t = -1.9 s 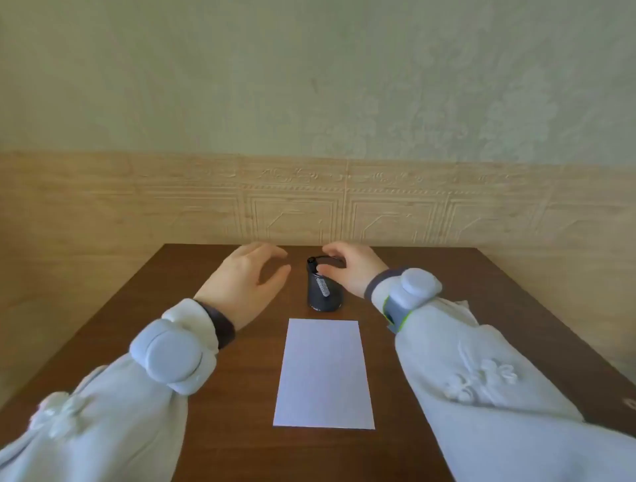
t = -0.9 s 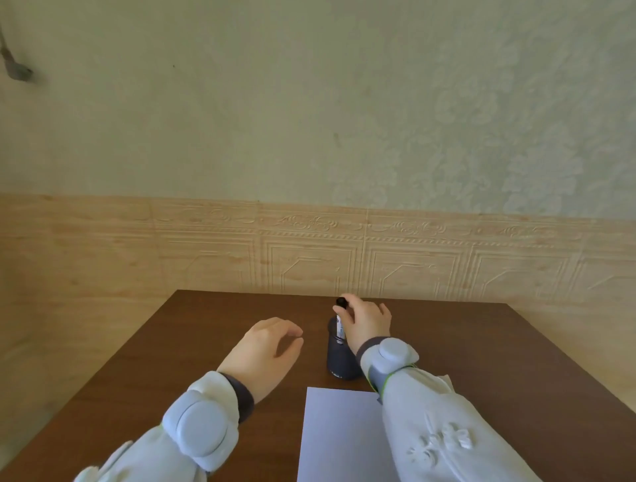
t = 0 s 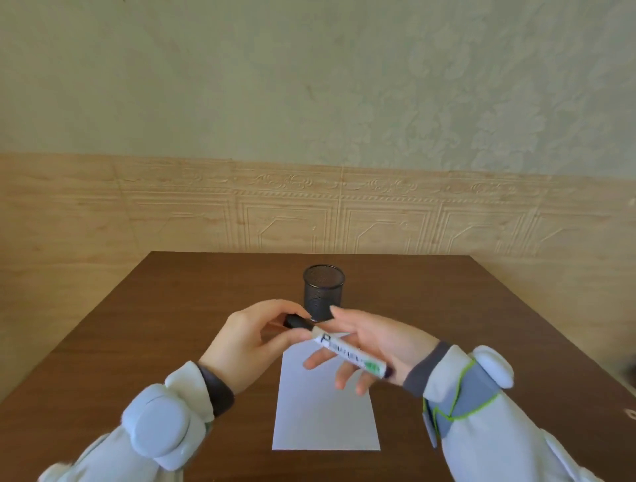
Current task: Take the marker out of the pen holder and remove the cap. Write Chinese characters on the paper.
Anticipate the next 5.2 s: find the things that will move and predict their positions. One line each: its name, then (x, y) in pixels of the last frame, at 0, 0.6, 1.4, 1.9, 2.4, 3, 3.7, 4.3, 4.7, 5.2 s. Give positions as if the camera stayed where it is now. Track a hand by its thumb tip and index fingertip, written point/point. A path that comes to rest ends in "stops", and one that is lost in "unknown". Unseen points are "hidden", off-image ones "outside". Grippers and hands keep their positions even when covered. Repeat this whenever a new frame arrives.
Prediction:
white marker pen: (343, 350) (347, 325) (367, 282) (400, 249) (380, 267) (378, 268) (378, 271) (377, 271) (378, 274) (364, 297)
black marker cap: (297, 323) (306, 361) (301, 314) (259, 284) (275, 323) stops
left hand: (315, 332)/(312, 319) (321, 330)/(305, 370) (313, 272)/(280, 323) (262, 275)/(275, 291) (281, 321)/(273, 314) (283, 331)/(271, 316) (281, 326)/(273, 315) (281, 327)/(273, 314) (278, 339)/(267, 321) (313, 370)/(322, 346)
right hand: (326, 309)/(302, 335) (312, 328)/(323, 344) (340, 260)/(362, 288) (375, 236)/(377, 254) (356, 256)/(353, 268) (354, 256)/(353, 271) (354, 258)/(353, 274) (353, 258)/(351, 275) (355, 261)/(353, 276) (343, 283)/(339, 296)

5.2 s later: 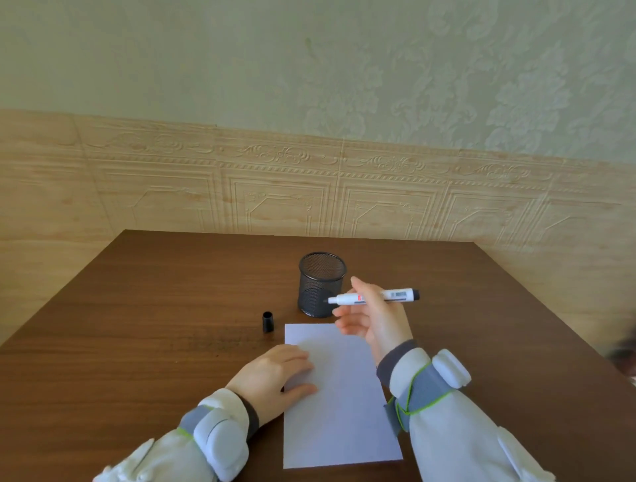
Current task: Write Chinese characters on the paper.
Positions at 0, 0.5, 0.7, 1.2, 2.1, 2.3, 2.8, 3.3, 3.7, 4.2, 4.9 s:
white marker pen: (374, 297) (339, 303) (336, 310) (345, 306) (327, 316) (333, 313) (354, 313) (343, 317) (344, 316) (342, 317) (360, 313)
left hand: (313, 386)/(320, 349) (323, 370)/(326, 345) (324, 376)/(320, 355) stops
right hand: (349, 280)/(343, 295) (313, 301)/(318, 311) (311, 306)/(316, 316) (319, 302)/(322, 315) (303, 313)/(307, 327) (315, 312)/(311, 329) (331, 310)/(332, 322) (318, 313)/(322, 322) (320, 314)/(324, 327) (318, 316)/(322, 328) (343, 312)/(337, 327)

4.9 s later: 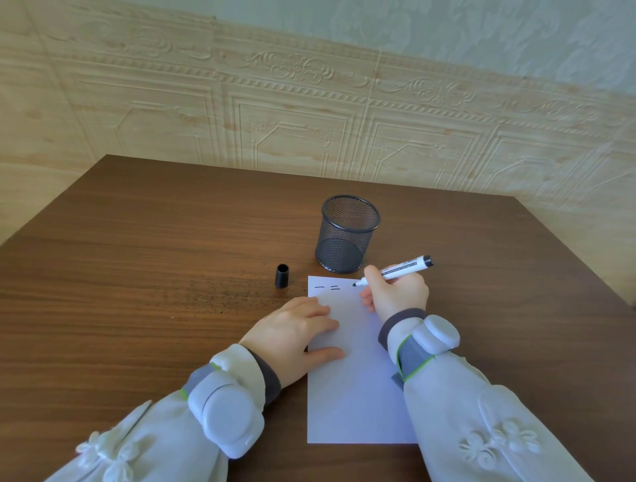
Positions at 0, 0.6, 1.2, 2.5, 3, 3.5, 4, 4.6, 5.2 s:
white marker pen: (394, 272) (386, 273) (387, 273) (408, 265) (399, 271) (399, 270) (403, 270) stops
right hand: (372, 270)/(365, 287) (361, 268)/(360, 284) (362, 270)/(361, 284) (374, 254)/(377, 265) (374, 266)/(373, 280) (374, 269)/(372, 280) (379, 269)/(374, 280) (380, 269)/(376, 281) (383, 268)/(380, 282)

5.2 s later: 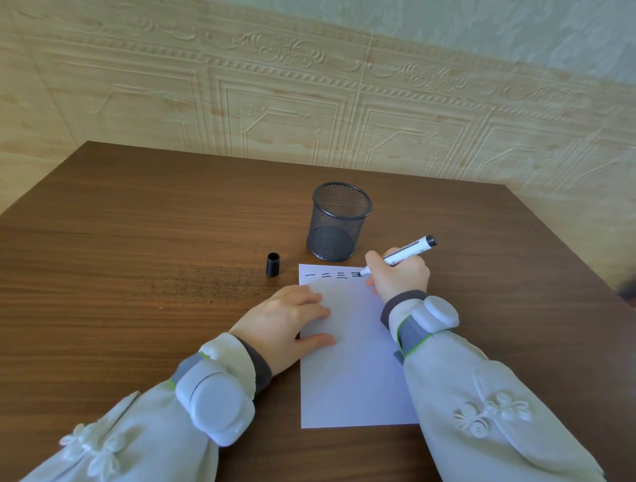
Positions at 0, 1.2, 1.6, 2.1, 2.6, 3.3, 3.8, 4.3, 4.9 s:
white marker pen: (399, 256) (415, 258) (412, 259) (414, 258) (415, 258) (417, 258) (416, 259) (409, 260) (439, 261)
right hand: (375, 255)/(372, 270) (390, 255)/(387, 269) (386, 253)/(385, 270) (390, 256)/(386, 269) (392, 256)/(389, 270) (393, 257)/(390, 272) (394, 260)/(391, 273) (387, 262)/(384, 276) (415, 256)/(413, 263)

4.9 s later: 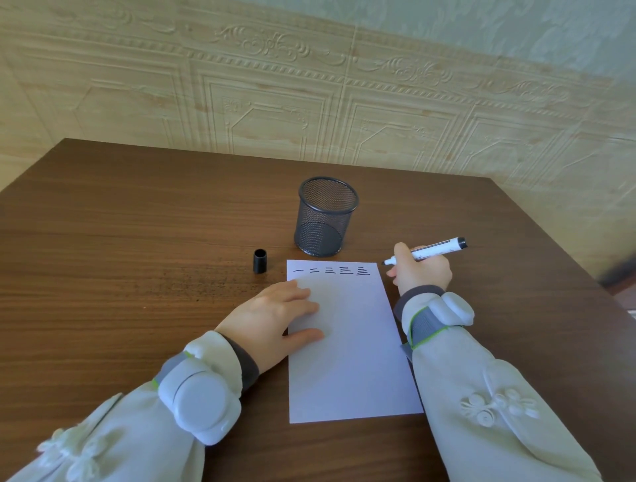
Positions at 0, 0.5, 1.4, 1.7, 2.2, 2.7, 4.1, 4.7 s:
white marker pen: (425, 253) (368, 234) (334, 260) (340, 258) stops
left hand: (326, 324)/(328, 291) (331, 330)/(328, 290) (337, 336)/(327, 304) (330, 329)/(323, 301) (330, 331)/(323, 300) (333, 336)/(320, 305) (336, 334)/(317, 307) (331, 331)/(308, 319)
right hand: (403, 249)/(400, 256) (333, 233)/(334, 249) (305, 257)/(311, 270) (316, 258)/(317, 271) (318, 260)/(318, 272) (317, 261)/(319, 273) (323, 261)/(328, 271) (323, 263)/(334, 276)

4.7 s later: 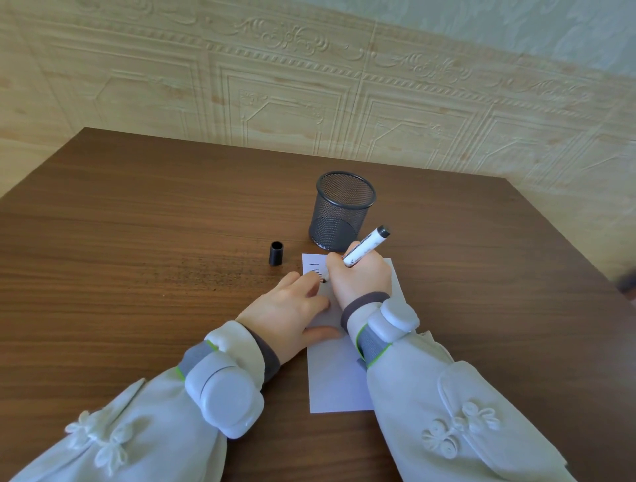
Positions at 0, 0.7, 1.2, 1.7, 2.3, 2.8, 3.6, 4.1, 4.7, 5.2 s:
white marker pen: (358, 253) (385, 257) (375, 259) (377, 260) (376, 262) (379, 260) (385, 261) stops
left hand: (348, 325)/(323, 312) (341, 325)/(329, 301) (341, 323)/(353, 294) stops
right hand: (339, 257)/(350, 270) (347, 251)/(361, 267) (344, 253)/(353, 268) (346, 255)/(354, 268) (351, 263)/(355, 274) (352, 255)/(361, 270) (358, 257)/(363, 270) (363, 262)/(363, 272) (359, 265)/(361, 274) (364, 265)/(362, 273)

